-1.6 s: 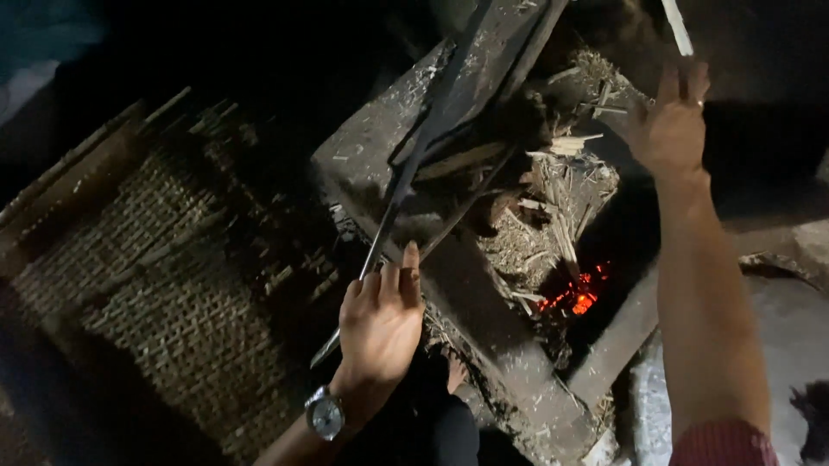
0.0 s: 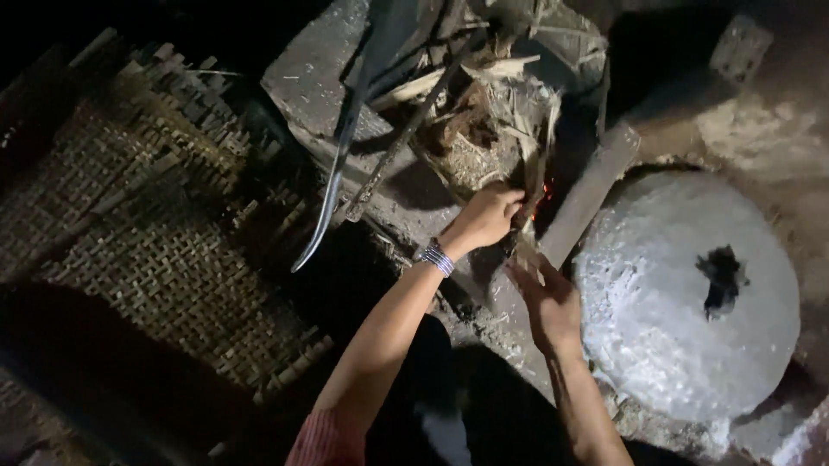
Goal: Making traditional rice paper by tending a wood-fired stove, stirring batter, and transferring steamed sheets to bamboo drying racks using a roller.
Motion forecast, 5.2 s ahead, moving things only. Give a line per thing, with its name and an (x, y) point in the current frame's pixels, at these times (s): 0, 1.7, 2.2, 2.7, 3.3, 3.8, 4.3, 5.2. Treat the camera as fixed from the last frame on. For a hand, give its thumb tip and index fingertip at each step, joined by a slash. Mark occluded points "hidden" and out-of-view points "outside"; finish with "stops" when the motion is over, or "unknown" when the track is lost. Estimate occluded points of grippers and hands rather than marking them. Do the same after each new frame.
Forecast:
pale split firewood stick: (421, 85) hidden (488, 162) (641, 190) (530, 175) hidden hidden hidden
left hand: (516, 207)/(525, 194) (474, 151)/(468, 150) (469, 161)/(460, 140) (468, 167)/(462, 168) (470, 159)/(453, 146) (469, 162)/(453, 149) (464, 161)/(453, 147) (463, 163)/(457, 141)
right hand: (513, 265)/(525, 249) (434, 87)/(430, 82) (465, 131)/(461, 133) (637, 185)/(639, 168) (525, 180)/(522, 184) (524, 202)/(516, 203) (492, 181)/(487, 180) (463, 184)/(468, 162)

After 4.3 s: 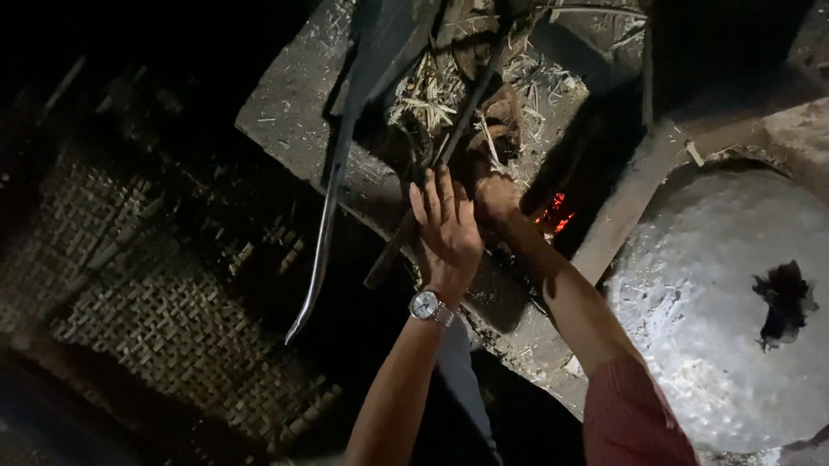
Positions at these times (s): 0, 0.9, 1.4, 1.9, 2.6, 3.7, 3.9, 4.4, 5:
brown dry kindling scraps: (501, 122) (501, 122) (565, 185) hidden hidden hidden hidden hidden hidden
right hand: (508, 180)/(502, 179) (475, 190)/(479, 167) (579, 205)/(569, 180) (573, 213)/(568, 180) (582, 206)/(573, 197) (551, 212)/(555, 212) (555, 200)/(559, 202) (604, 115)/(603, 122) (623, 153)/(629, 150)

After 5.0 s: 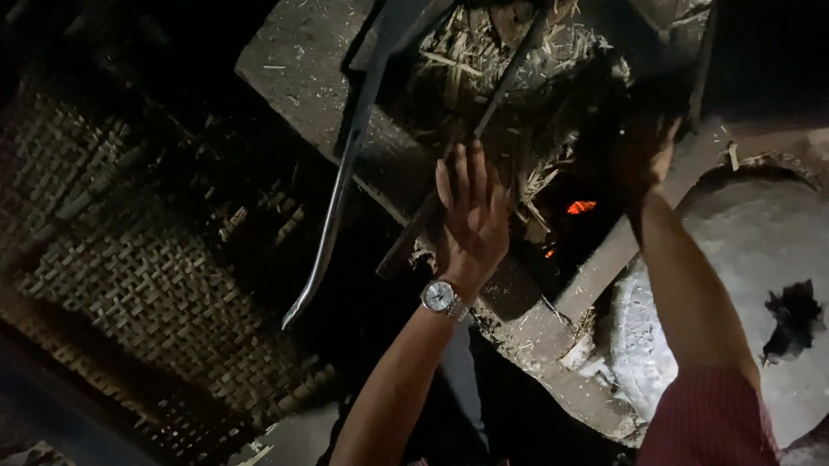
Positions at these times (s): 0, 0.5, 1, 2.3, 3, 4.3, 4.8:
right hand: (655, 142)/(663, 139) (602, 167)/(611, 145) (489, 183)/(490, 162) (582, 230)/(581, 219) (558, 212)/(560, 210) (799, 152)/(778, 154) (706, 154)/(699, 129)

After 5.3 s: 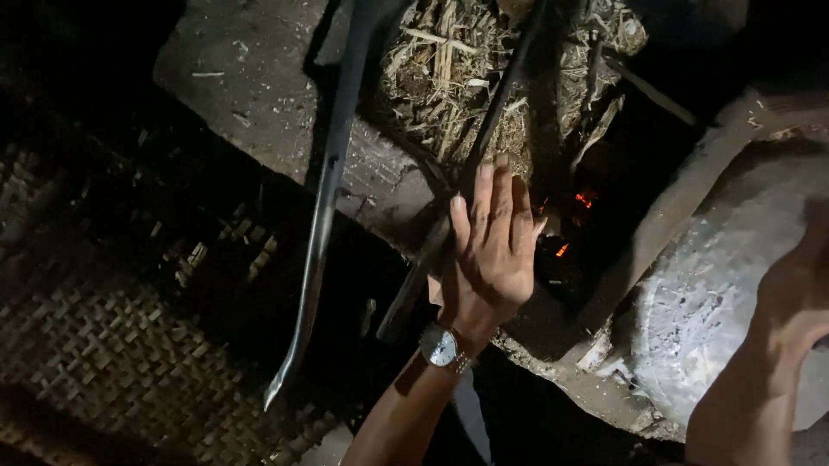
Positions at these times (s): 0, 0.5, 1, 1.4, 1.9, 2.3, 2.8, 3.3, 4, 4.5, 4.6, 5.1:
left hand: (544, 217)/(520, 178) (549, 268)/(548, 244) outside outside outside outside outside outside outside outside stops

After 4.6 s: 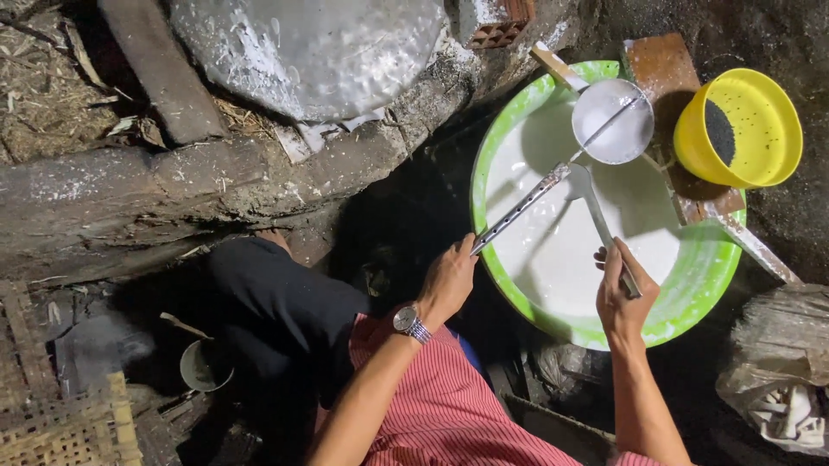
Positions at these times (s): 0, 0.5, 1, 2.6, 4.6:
long-handled metal ladle: (598, 220) (588, 240) (666, 247) (628, 303) hidden
left hand: (474, 260)/(471, 237) (473, 260)/(470, 240) (472, 259)/(474, 242) (475, 241)/(456, 212) (263, 263)/(239, 234)
right hand: (613, 250)/(615, 242) (625, 254)/(616, 248) (736, 244)/(719, 239) (628, 343)/(631, 330) (389, 110)/(382, 97)

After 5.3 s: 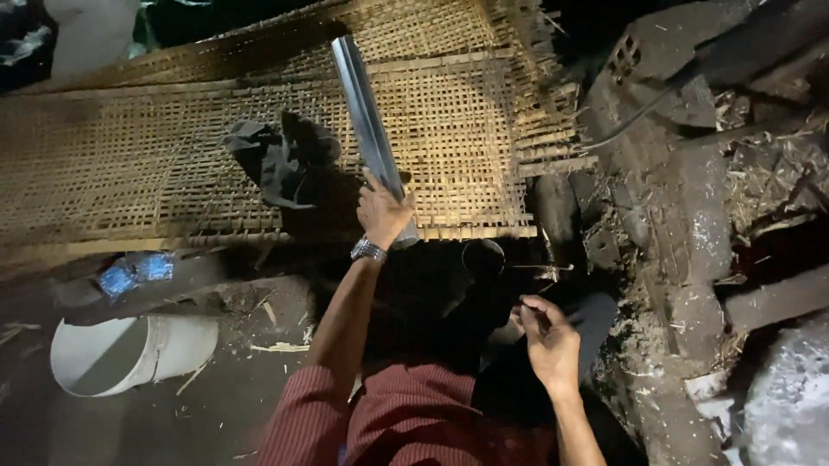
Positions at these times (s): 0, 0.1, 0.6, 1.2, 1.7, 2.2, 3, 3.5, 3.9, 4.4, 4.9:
grey metal roller tube: (372, 136) (373, 135) (529, 141) (530, 153) (531, 140) (541, 139) (535, 136) (535, 132) (531, 134) (553, 103) (533, 111)
dark grey rag: (278, 158) (278, 158) (278, 158) (297, 149) (453, 144) (473, 84) (418, 94) (378, 174) (201, 174) (195, 165) (250, 197)
woven bamboo drying rack: (266, 158) (266, 158) (266, 158) (266, 158) (266, 158) (266, 158) (266, 158) (266, 158) (266, 158) (242, 153) (253, 168)
left hand: (416, 194)/(362, 170) (415, 189)/(363, 168) (456, 224)/(440, 187) (326, 157)/(316, 138) (492, 176)/(476, 149) (479, 121)/(483, 117) (440, 137)/(437, 134) (370, 209)/(368, 191) (227, 199)/(188, 182) (198, 206)/(205, 213) (276, 224)/(274, 229)
right hand: (526, 313)/(524, 303) (528, 312)/(526, 303) (500, 280)/(526, 261) (498, 243)/(523, 244) (495, 240)/(516, 236) (507, 242)/(517, 235) (494, 229)/(519, 228) (504, 234)/(526, 230) (496, 225)/(532, 226) (507, 203)/(541, 200) (490, 223)/(526, 221)

